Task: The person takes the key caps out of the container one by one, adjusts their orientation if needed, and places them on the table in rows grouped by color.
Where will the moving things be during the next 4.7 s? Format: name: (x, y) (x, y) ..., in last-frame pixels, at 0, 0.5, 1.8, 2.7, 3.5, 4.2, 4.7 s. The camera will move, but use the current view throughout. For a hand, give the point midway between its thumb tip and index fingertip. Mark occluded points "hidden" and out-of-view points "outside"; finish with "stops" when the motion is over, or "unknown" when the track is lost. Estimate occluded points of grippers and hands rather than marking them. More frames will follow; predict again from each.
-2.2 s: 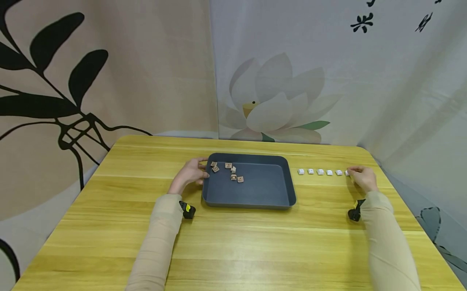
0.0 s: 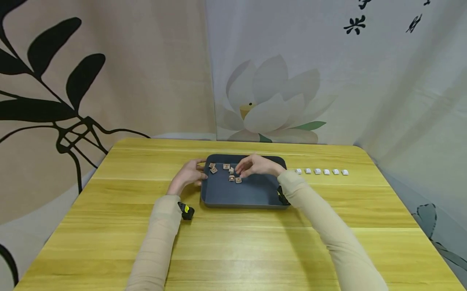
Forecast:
pinkish-tan keycap: (239, 180) (238, 179) (279, 165) (303, 179) stops
right hand: (233, 174) (232, 180) (272, 166) (296, 180) (296, 182) (260, 153) (227, 168)

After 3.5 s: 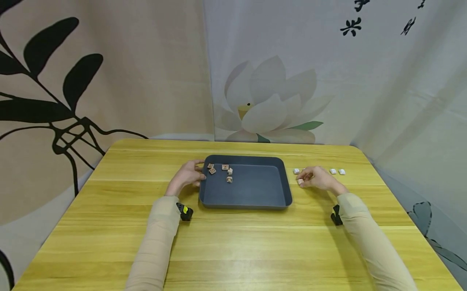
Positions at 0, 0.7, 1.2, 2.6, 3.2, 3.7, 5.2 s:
pinkish-tan keycap: (230, 171) (230, 171) (230, 170) (249, 158) (285, 158) (304, 168) (308, 182)
right hand: (294, 182) (258, 153) (226, 168) (242, 158) (278, 157) (297, 168) (299, 161)

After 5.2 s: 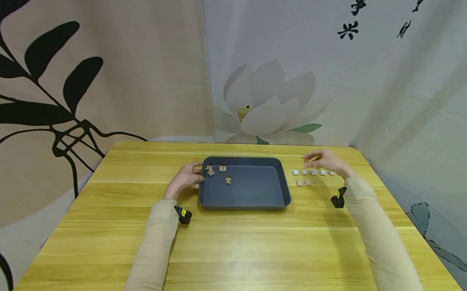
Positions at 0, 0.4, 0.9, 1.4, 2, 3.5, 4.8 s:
pinkish-tan keycap: (228, 180) (228, 180) (228, 180) (228, 181) (234, 175) (298, 169) (317, 182)
right hand: (298, 162) (245, 155) (224, 179) (223, 182) (229, 177) (292, 169) (311, 183)

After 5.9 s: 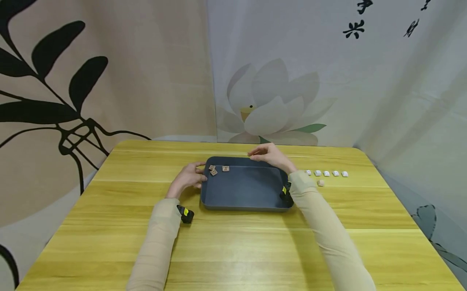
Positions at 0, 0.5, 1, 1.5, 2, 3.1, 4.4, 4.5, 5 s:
pinkish-tan keycap: (225, 168) (225, 168) (224, 170) (225, 171) (228, 169) (260, 162) (323, 169) (328, 172) (330, 181)
right hand: (245, 156) (224, 163) (219, 169) (220, 171) (222, 168) (253, 160) (316, 169) (320, 171) (323, 181)

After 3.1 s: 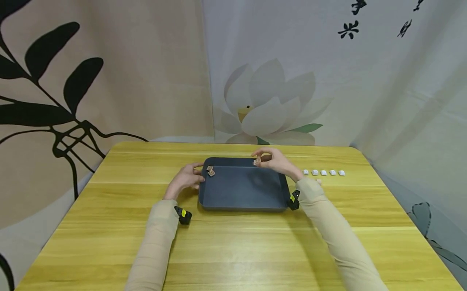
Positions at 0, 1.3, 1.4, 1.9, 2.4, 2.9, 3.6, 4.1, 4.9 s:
pinkish-tan keycap: (257, 162) (320, 169) (325, 172) (327, 181) stops
right hand: (250, 160) (313, 169) (317, 171) (321, 181) (322, 176) (291, 147) (213, 165) (207, 174) (206, 176)

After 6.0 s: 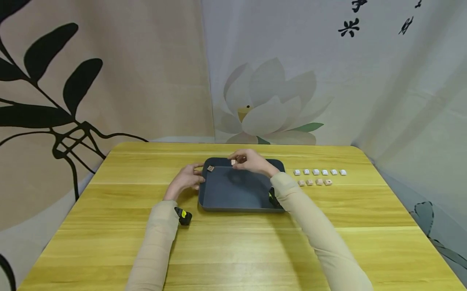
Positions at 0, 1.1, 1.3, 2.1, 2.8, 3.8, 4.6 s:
pinkish-tan keycap: (233, 162) (285, 164) (300, 165) (337, 177) (338, 182) stops
right hand: (226, 163) (279, 164) (293, 165) (331, 176) (333, 180) (247, 144) (205, 169)

